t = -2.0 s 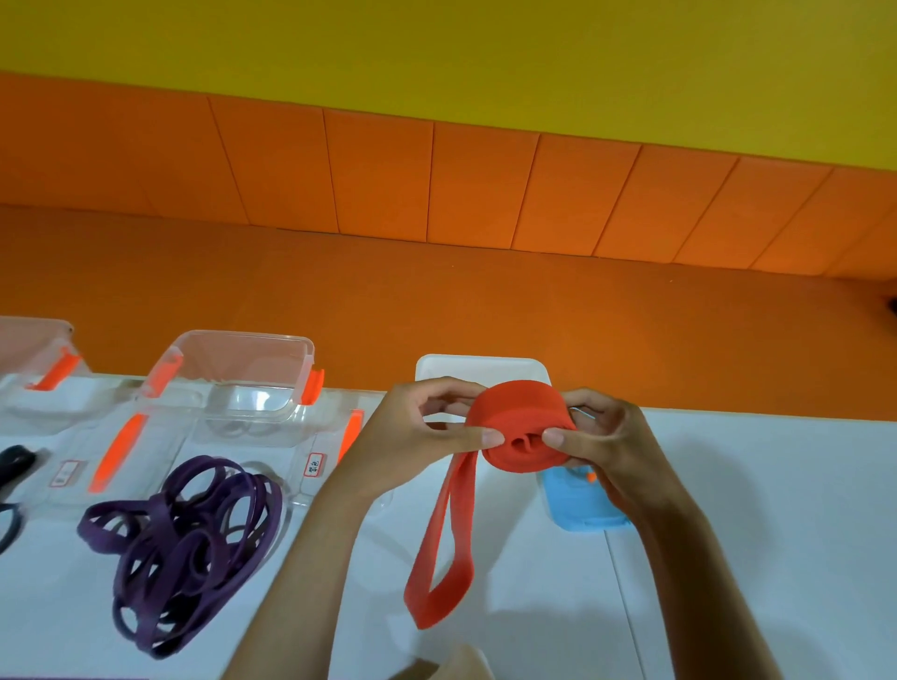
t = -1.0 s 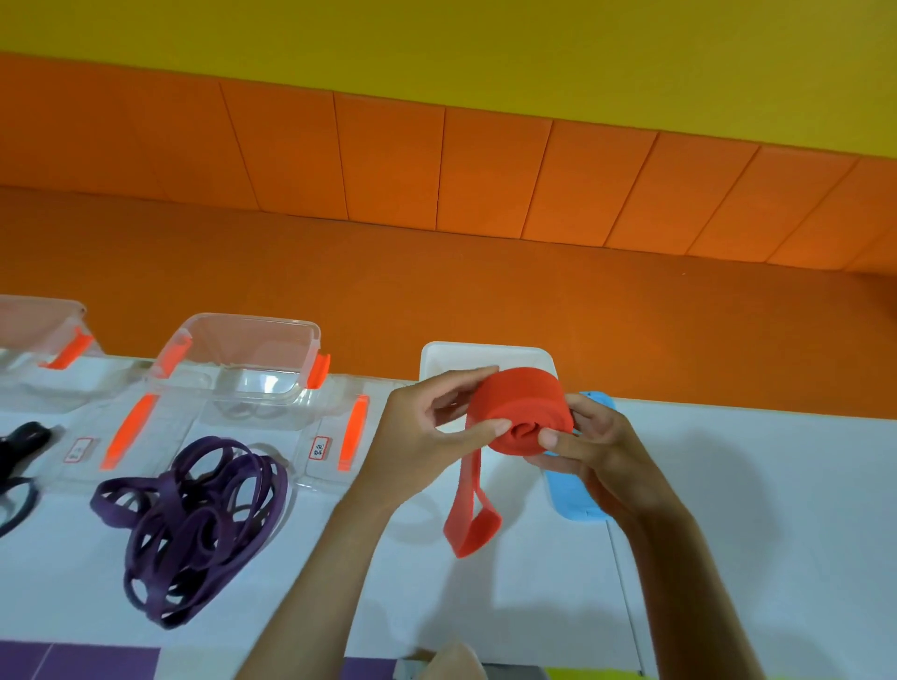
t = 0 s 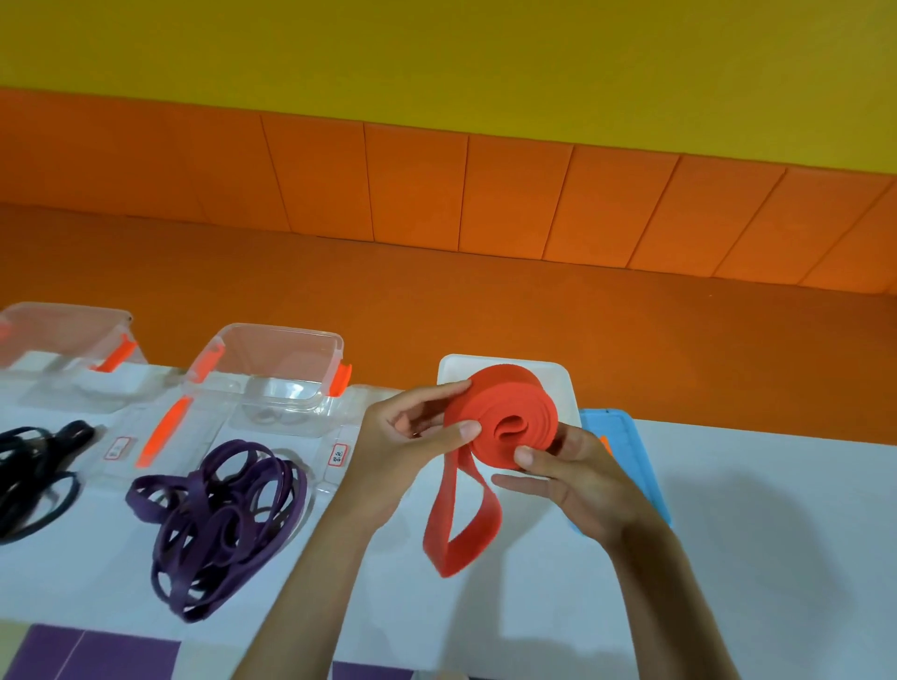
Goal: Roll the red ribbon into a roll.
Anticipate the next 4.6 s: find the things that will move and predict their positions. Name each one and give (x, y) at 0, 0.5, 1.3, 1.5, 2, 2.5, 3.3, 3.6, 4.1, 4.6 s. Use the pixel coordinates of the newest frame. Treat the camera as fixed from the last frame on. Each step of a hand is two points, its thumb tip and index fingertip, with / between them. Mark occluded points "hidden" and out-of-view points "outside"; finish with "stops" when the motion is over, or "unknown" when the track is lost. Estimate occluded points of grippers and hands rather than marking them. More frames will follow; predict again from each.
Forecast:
red ribbon: (502, 422) (503, 409) (491, 392) (485, 416) (478, 415) (482, 415) (496, 403) (493, 408) (491, 411) (491, 423)
left hand: (474, 422)/(464, 376) (482, 420)/(466, 370) (468, 378)/(462, 333) (477, 385)/(470, 362) (464, 382)/(467, 359) (460, 394)/(466, 363) (466, 389)/(458, 369) (460, 396)/(459, 365) (456, 402)/(455, 370) (456, 412)/(457, 382)
right hand: (509, 448)/(497, 415) (501, 436)/(489, 412) (510, 408)/(514, 378) (489, 440)/(499, 382) (498, 405)/(488, 395) (498, 421)/(494, 402) (511, 420)/(512, 386) (504, 425)/(505, 398) (509, 409)/(504, 399) (504, 432)/(511, 408)

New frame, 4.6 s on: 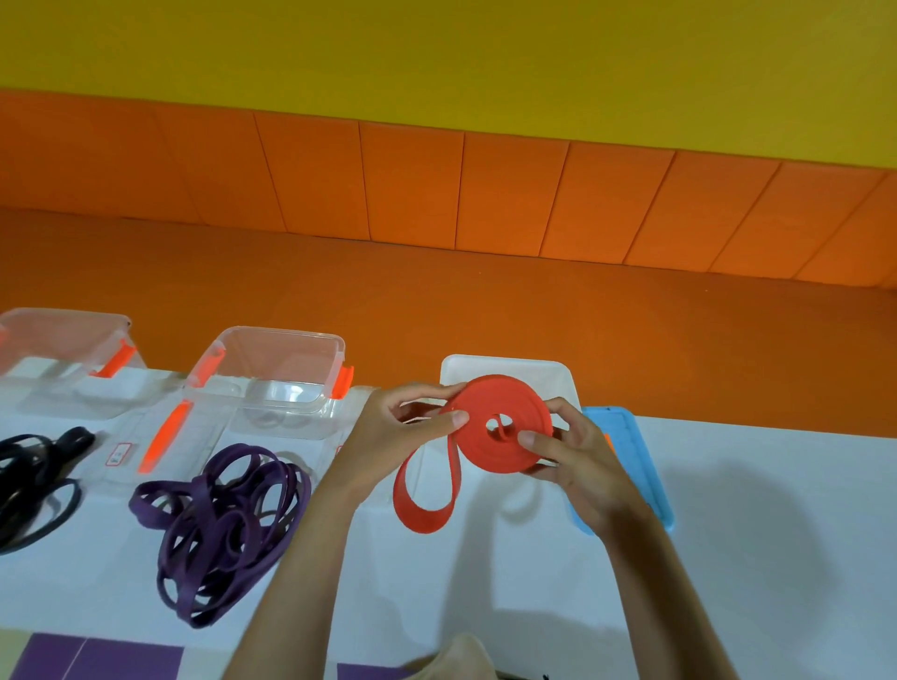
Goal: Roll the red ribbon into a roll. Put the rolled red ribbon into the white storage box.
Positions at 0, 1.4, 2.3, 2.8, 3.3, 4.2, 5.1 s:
red ribbon: (500, 425) (519, 448) (515, 419) (517, 395) (500, 420) (501, 410) (494, 411)
left hand: (465, 414)/(465, 385) (487, 424)/(475, 420) (488, 421)/(467, 406) (500, 381)/(484, 376) (492, 398)/(482, 394) (479, 392)/(477, 390) (265, 499)/(278, 506)
right hand: (514, 434)/(520, 410) (535, 430)/(548, 429) (541, 418)/(553, 420) (537, 396)/(543, 391) (517, 417)/(527, 416) (525, 403)/(519, 397) (358, 493)/(354, 494)

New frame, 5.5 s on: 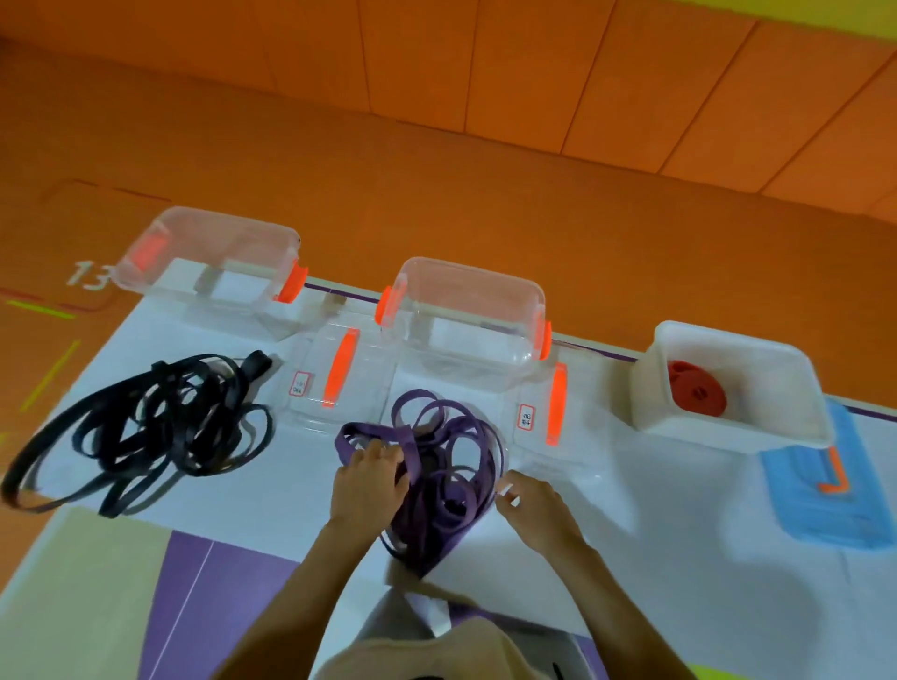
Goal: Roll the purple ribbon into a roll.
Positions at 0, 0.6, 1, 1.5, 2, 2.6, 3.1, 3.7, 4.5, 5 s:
purple ribbon: (435, 474) (428, 477) (433, 470) (443, 473) (442, 479) (443, 478) (439, 480) (430, 479) (420, 458) (416, 447)
left hand: (403, 472)/(398, 458) (396, 452)/(388, 458) (369, 428)/(368, 430) (414, 448)/(396, 444) (471, 473)/(466, 418) (469, 451)/(459, 411) (444, 428)/(437, 419) (450, 442)/(435, 415) (431, 370)/(455, 368) (392, 314)/(408, 324)
right hand: (501, 497)/(499, 496) (492, 497)/(496, 502) (502, 470)/(504, 450) (499, 452)/(502, 428) (480, 425)/(486, 415) (489, 425)/(488, 418) (457, 408)/(453, 408) (470, 412)/(470, 399) (449, 450)/(456, 420) (528, 406)/(517, 391)

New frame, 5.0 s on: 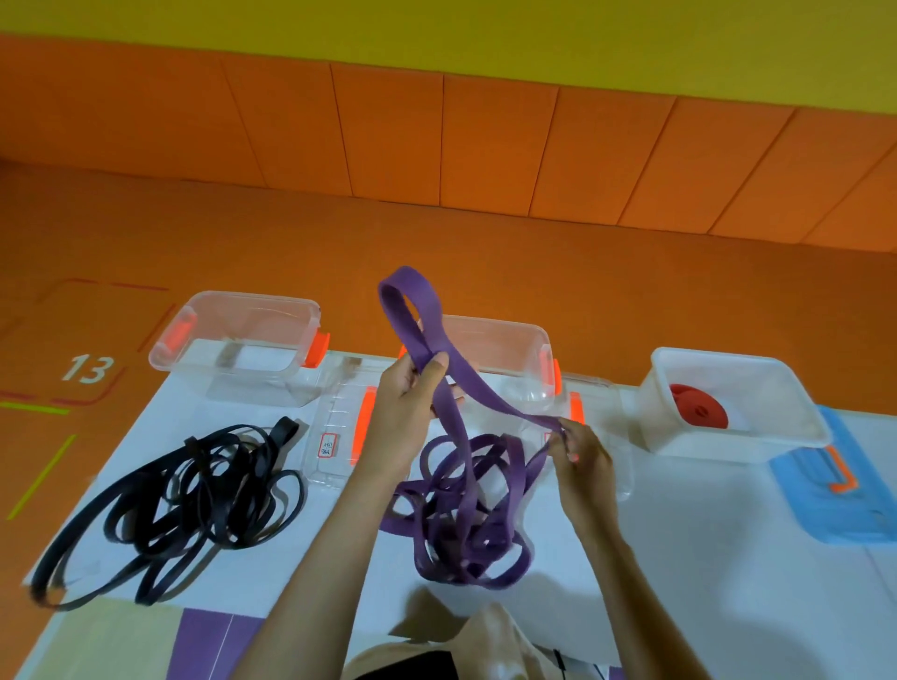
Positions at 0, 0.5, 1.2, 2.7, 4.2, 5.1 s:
purple ribbon: (462, 484) (451, 482) (471, 500) (483, 492) stops
left hand: (439, 358)/(453, 366) (397, 344)/(415, 336) (447, 391)/(464, 393) (498, 431)/(494, 397) (507, 429)/(499, 412) (489, 429)/(499, 406)
right hand: (558, 432)/(546, 421) (573, 389)/(559, 383) (518, 459)/(498, 439) (525, 412)/(528, 388) (527, 418)/(506, 412) (506, 413)/(497, 406)

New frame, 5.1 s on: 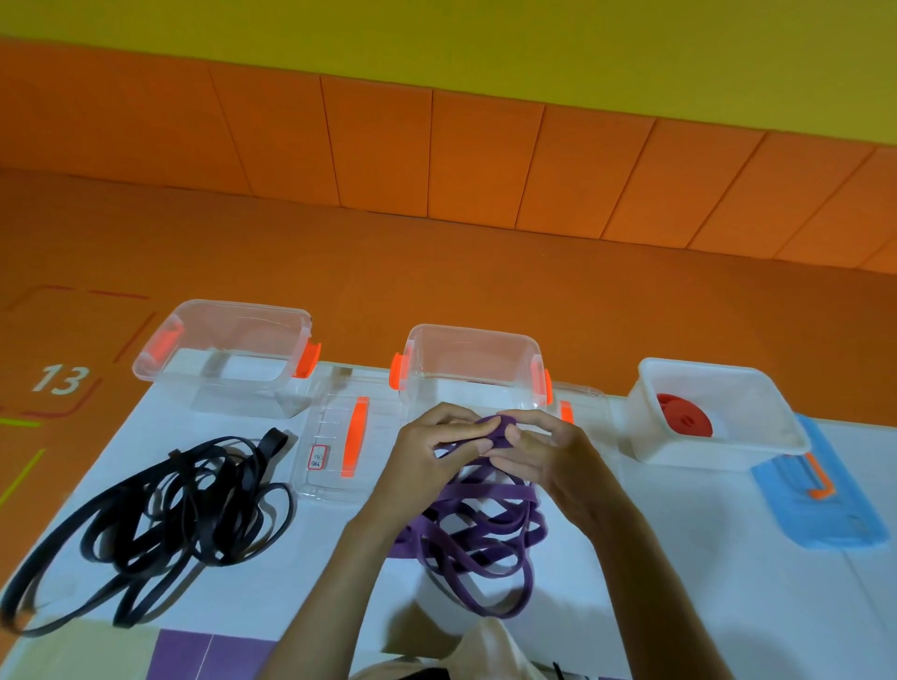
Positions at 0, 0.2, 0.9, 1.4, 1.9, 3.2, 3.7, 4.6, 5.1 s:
purple ribbon: (481, 505) (478, 500) (479, 494) (488, 479) (491, 471) (478, 485) (485, 477) stops
left hand: (487, 439)/(496, 416) (483, 417)/(485, 397) (481, 415)/(497, 394) (499, 410)/(502, 387) (503, 403)/(499, 379) (480, 407)/(488, 382) (493, 407)/(497, 366) (498, 409)/(486, 376) (499, 419)/(500, 385)
right hand: (504, 423)/(494, 416) (504, 414)/(493, 411) (488, 433)/(495, 423) (522, 408)/(516, 395) (534, 399)/(526, 390) (503, 424)/(504, 403) (532, 389)/(528, 376) (512, 424)/(508, 407) (507, 426)/(511, 420)

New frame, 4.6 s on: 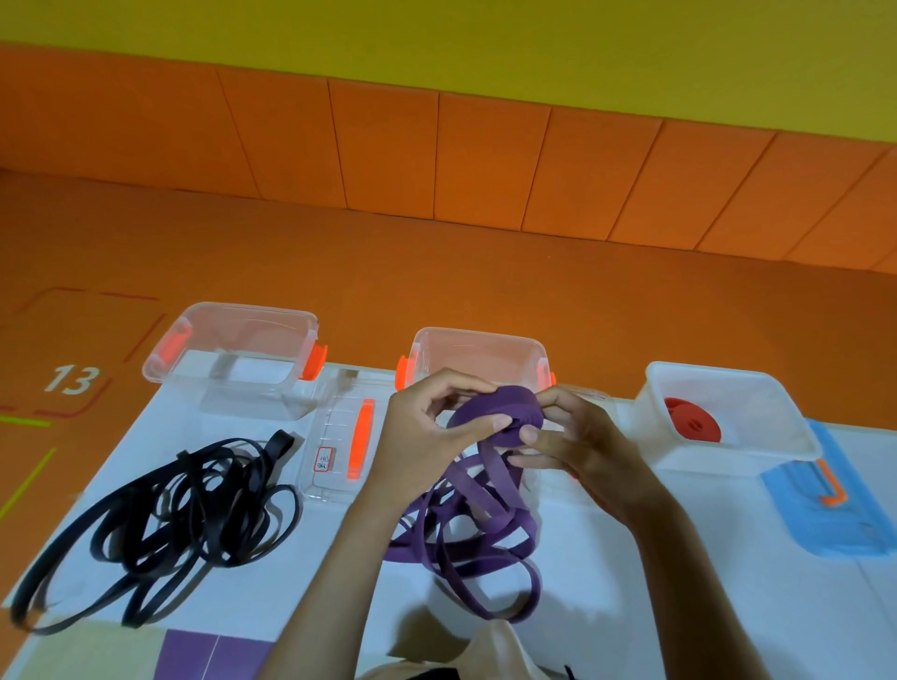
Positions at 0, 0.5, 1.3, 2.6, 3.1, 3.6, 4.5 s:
purple ribbon: (486, 484) (487, 482) (490, 481) (501, 454) (517, 414) (525, 406) (545, 421)
left hand: (504, 414)/(492, 381) (505, 424)/(506, 390) (511, 426)/(512, 393) (509, 410)/(506, 366) (518, 398)/(518, 360) (522, 390)/(524, 352) (539, 403)/(537, 372)
right hand: (518, 429)/(514, 411) (512, 431)/(517, 424) (523, 436)/(526, 416) (537, 408)/(543, 378) (557, 400)/(571, 375) (556, 389)/(574, 353) (560, 399)/(587, 392)

